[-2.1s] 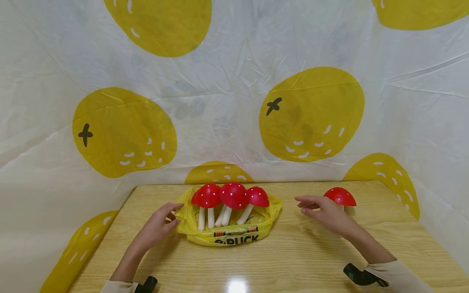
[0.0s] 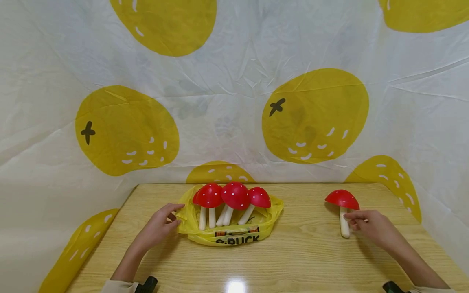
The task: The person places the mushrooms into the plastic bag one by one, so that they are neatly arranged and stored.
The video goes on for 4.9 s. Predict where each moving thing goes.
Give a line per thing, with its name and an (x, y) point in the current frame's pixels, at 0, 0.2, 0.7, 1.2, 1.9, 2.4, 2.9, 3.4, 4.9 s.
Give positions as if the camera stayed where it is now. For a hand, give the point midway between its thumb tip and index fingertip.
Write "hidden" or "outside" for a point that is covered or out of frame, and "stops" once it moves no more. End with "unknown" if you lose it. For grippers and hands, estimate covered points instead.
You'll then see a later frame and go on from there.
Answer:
red toy mushroom with white stem: (343, 207) (341, 207) (340, 206) (335, 202) (310, 191) (283, 187) (265, 192) (265, 198) (265, 198)
right hand: (355, 220) (352, 219) (345, 219) (340, 215) (316, 204) (290, 201) (272, 204) (271, 210) (273, 212)

